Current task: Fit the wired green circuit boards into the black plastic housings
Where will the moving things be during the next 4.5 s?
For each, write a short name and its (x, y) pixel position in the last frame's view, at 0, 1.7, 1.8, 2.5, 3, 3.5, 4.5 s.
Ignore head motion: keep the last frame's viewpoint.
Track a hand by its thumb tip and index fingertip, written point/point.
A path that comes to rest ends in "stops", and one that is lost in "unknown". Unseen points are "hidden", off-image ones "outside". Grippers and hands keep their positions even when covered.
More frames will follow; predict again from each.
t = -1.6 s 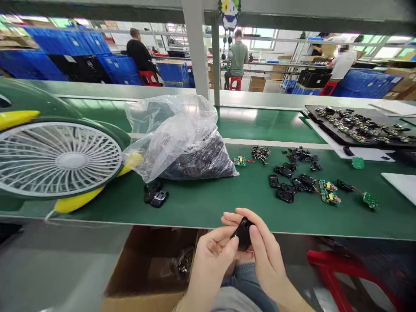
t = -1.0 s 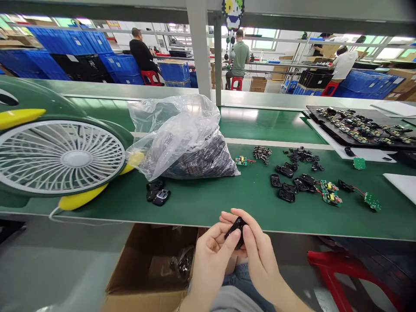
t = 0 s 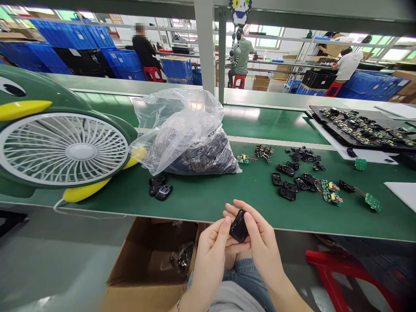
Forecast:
black plastic housing: (239, 226) (278, 180) (262, 190) (262, 205) (262, 219) (258, 226) (259, 224)
left hand: (233, 218)/(243, 220) (227, 192)/(237, 191) (237, 190)/(247, 187) (246, 207)/(250, 208) (255, 212)/(259, 207) (248, 215)/(253, 208) (247, 214)/(256, 210)
right hand: (247, 212)/(233, 202) (280, 184)/(272, 172) (267, 196)/(256, 181) (214, 214)/(213, 176) (264, 199)/(249, 163) (288, 204)/(265, 189) (275, 207)/(251, 201)

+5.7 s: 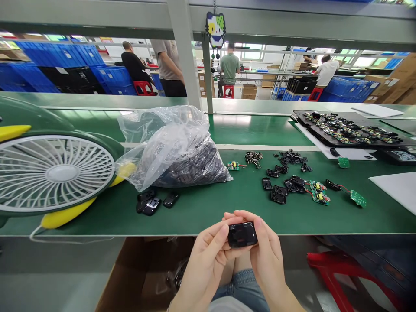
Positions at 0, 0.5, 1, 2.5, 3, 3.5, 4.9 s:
bunch of black plastic housings: hidden hidden hidden hidden hidden (172, 224) (218, 286)
left hand: (230, 224)/(238, 217) (230, 226)/(238, 224) (230, 229)/(237, 227) unknown
right hand: (256, 216)/(234, 213) (256, 219)/(234, 218) (259, 226)/(236, 221) unknown

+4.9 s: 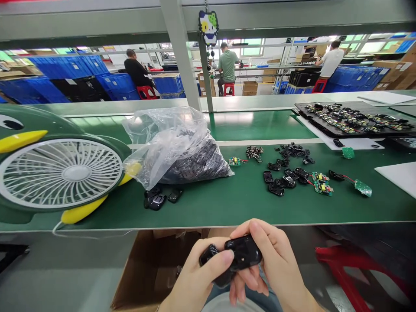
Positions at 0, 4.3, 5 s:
black plastic housing: (244, 251) (264, 203) (235, 230)
bunch of black plastic housings: (216, 263) (183, 198) (183, 198)
left hand: (239, 250)/(246, 266) (241, 223)/(232, 190) (254, 255)/(238, 210)
right hand: (249, 220)/(229, 242) (280, 215)/(246, 204) (248, 232)/(228, 230)

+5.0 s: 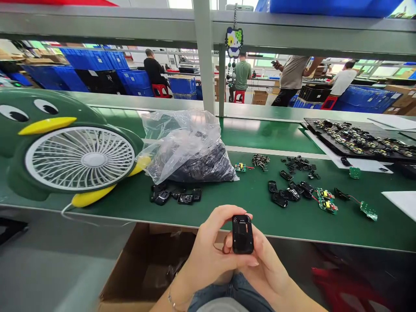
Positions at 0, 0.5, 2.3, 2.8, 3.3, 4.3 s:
black plastic housing: (242, 234) (243, 231) hidden (220, 206) (220, 220) (220, 220)
small metal plug prong piece: hidden hidden hidden (265, 171) (242, 188) (215, 217)
left hand: (259, 261)/(247, 215) (255, 253)/(246, 213) unknown
right hand: (255, 238)/(236, 233) (252, 226)/(229, 221) (264, 172)/(262, 169) (264, 173)/(264, 173) (244, 190)/(240, 185) (222, 225)/(218, 208)

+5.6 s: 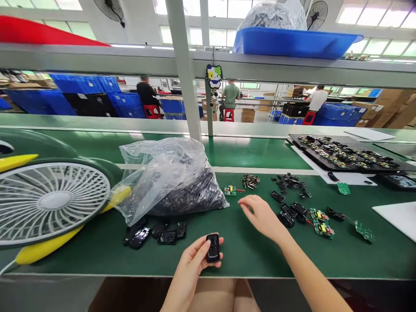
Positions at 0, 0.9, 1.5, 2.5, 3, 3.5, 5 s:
black plastic housing: (213, 248) (222, 242) stops
green circuit board with red wires: (230, 191) (248, 201) (239, 238) (269, 262) outside outside hidden
left hand: (214, 240)/(218, 236) (226, 237)/(232, 236) (231, 277)/(233, 267) (222, 282)/(227, 293) outside outside (224, 274)/(230, 295)
right hand: (243, 207)/(236, 207) (247, 204)/(248, 201) (237, 248)/(236, 237) (260, 275)/(270, 259) outside/(263, 300) outside (229, 275)/(229, 298)

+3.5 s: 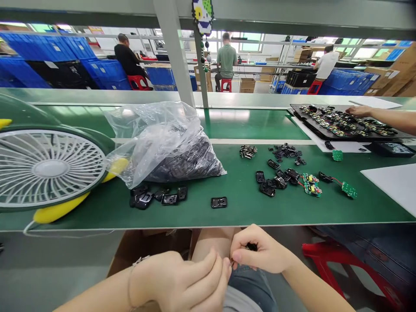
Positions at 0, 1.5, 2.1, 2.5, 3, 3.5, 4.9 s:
green circuit board with red wires: (251, 247) hidden hidden (240, 226) (240, 224) (243, 223) (232, 195)
left hand: (223, 291)/(245, 310) (222, 223)/(227, 237) (220, 215)/(223, 230) (223, 219)/(227, 224) (222, 222)/(226, 222) (222, 228)/(225, 234) (214, 207)/(218, 203)
right hand: (230, 257)/(235, 271) (226, 223)/(227, 239) (230, 223)/(224, 227) (229, 221)/(224, 226) (227, 220)/(222, 221) (227, 228)/(225, 222) (224, 197)/(224, 203)

